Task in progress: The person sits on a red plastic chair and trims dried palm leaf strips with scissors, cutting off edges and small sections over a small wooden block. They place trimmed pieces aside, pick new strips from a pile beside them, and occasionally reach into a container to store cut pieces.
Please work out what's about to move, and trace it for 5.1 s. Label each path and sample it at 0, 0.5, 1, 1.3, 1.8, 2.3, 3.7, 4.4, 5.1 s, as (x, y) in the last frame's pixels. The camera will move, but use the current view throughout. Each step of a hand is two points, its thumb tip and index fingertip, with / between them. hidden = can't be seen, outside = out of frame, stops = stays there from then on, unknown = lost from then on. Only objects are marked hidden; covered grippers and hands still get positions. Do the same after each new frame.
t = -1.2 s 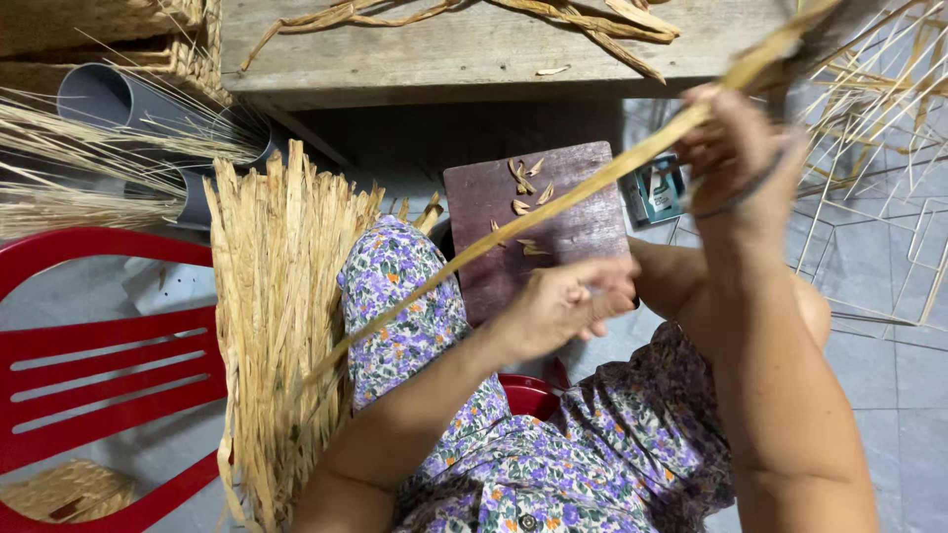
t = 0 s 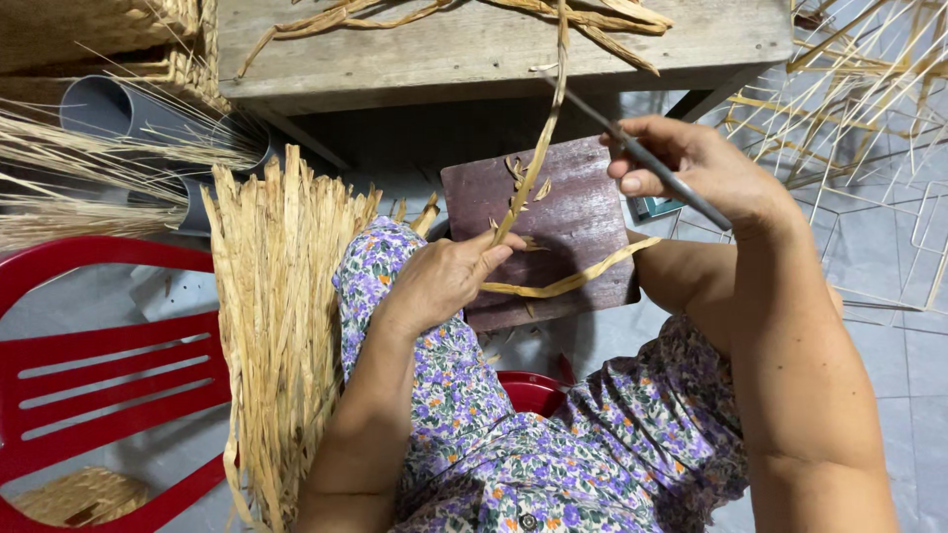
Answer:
large metal scissors: (637, 151) (653, 137) (532, 222) (546, 172) (576, 67) (582, 107) (573, 150) (540, 162) (557, 143)
long dried leaf strip: (507, 222) (488, 231) (374, 213) hidden hidden hidden hidden hidden hidden
dried leaf strip with a wide end: hidden hidden hidden hidden hidden (343, 222) (502, 261) (509, 277) (505, 272)
left hand: (507, 250)/(515, 243) (493, 238)/(508, 247) (269, 195)/(318, 171) unknown
right hand: (624, 186)/(610, 135) (631, 169)/(626, 154) (546, 241)/(536, 206) unknown

